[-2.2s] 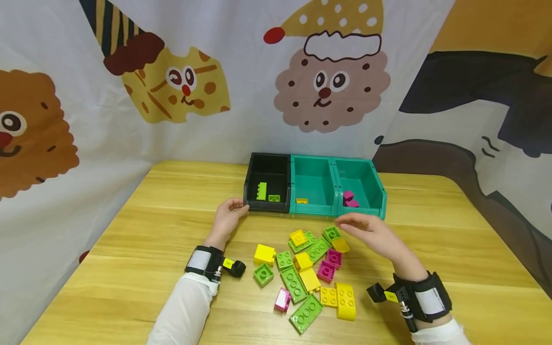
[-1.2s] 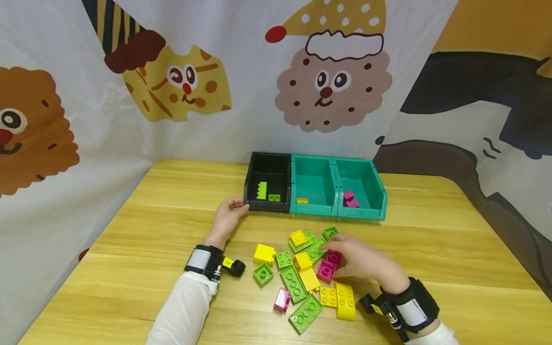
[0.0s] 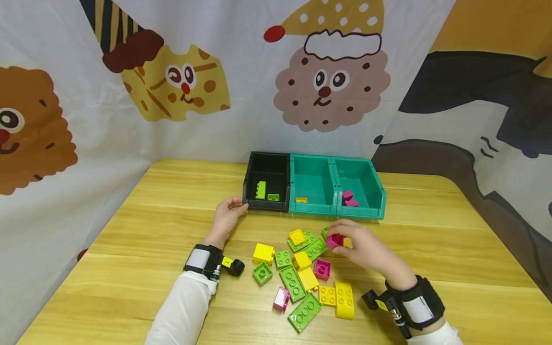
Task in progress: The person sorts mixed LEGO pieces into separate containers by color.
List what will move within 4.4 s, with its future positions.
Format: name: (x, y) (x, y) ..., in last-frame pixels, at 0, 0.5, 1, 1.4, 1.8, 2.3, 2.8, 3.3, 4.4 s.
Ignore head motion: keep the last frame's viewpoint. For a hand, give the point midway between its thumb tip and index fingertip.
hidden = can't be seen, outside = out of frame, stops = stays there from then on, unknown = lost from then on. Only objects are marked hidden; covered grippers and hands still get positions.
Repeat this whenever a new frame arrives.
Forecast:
magenta square brick: (335, 241) (353, 210) (363, 194) (359, 193) (355, 197) stops
right hand: (333, 244) (355, 211) (363, 192) (364, 197) (362, 200) (359, 197) (358, 191) (350, 203) (320, 264)

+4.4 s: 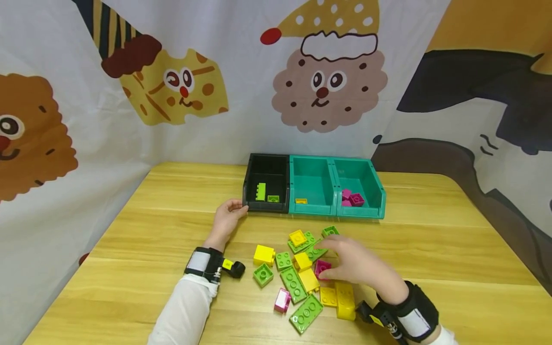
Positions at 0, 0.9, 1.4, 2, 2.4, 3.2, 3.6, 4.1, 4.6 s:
magenta square brick: (323, 269) (322, 269) (324, 265) (327, 250) (334, 237) (361, 194) (358, 187) (353, 188) (351, 190)
right hand: (320, 264) (319, 276) (321, 271) (325, 255) (333, 239) (361, 194) (363, 186) (359, 185) (355, 188)

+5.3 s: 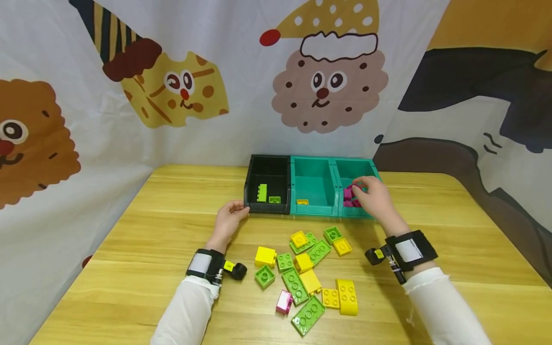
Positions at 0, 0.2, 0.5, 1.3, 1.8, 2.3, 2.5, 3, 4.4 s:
small yellow square plate: (342, 246) (342, 246) (342, 246) (342, 246) (342, 245) (346, 244) (349, 241) (344, 222) (309, 200)
right hand: (358, 184) (359, 192) (358, 206) (341, 243) (345, 251) (349, 249) (351, 244) (346, 222) (317, 202)

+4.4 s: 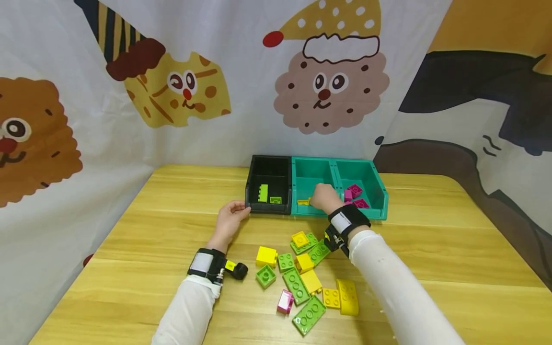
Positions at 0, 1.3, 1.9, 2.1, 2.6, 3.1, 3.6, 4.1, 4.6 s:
green square brick: (333, 235) (333, 235) (334, 236) (334, 236) (335, 236) (337, 231) (337, 221) (300, 193) (276, 191)
right hand: (318, 203) (331, 220) (333, 237) (332, 239) (334, 238) (337, 231) (336, 220) (300, 193) (278, 193)

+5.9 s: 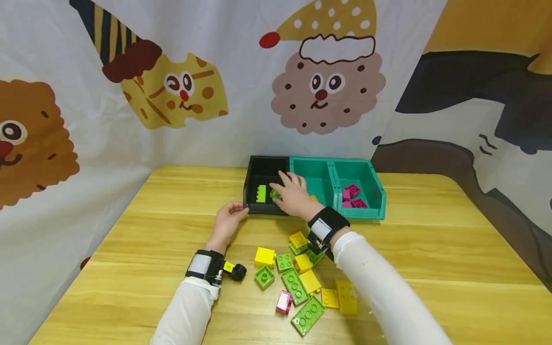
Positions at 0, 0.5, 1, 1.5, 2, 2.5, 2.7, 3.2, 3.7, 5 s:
long yellow curved brick: (347, 297) (347, 297) (347, 297) (347, 297) (347, 297) (344, 298) (344, 298) (344, 298) (340, 278) (312, 190)
right hand: (274, 191) (301, 195) (324, 214) (330, 245) (339, 286) (341, 308) (341, 307) (345, 305) (339, 280) (313, 189)

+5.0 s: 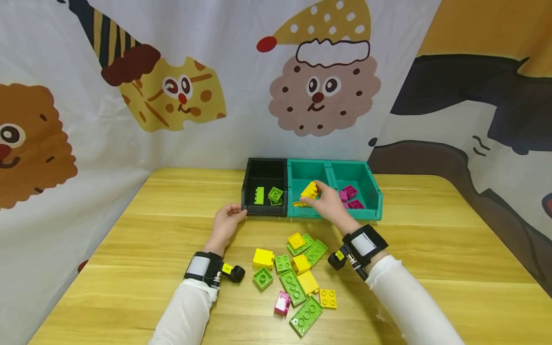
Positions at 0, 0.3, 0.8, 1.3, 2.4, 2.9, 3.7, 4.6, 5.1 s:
right hand: (310, 190) (311, 190) (307, 185) (304, 192) (309, 198) (321, 217) (346, 224) (393, 210) (383, 216)

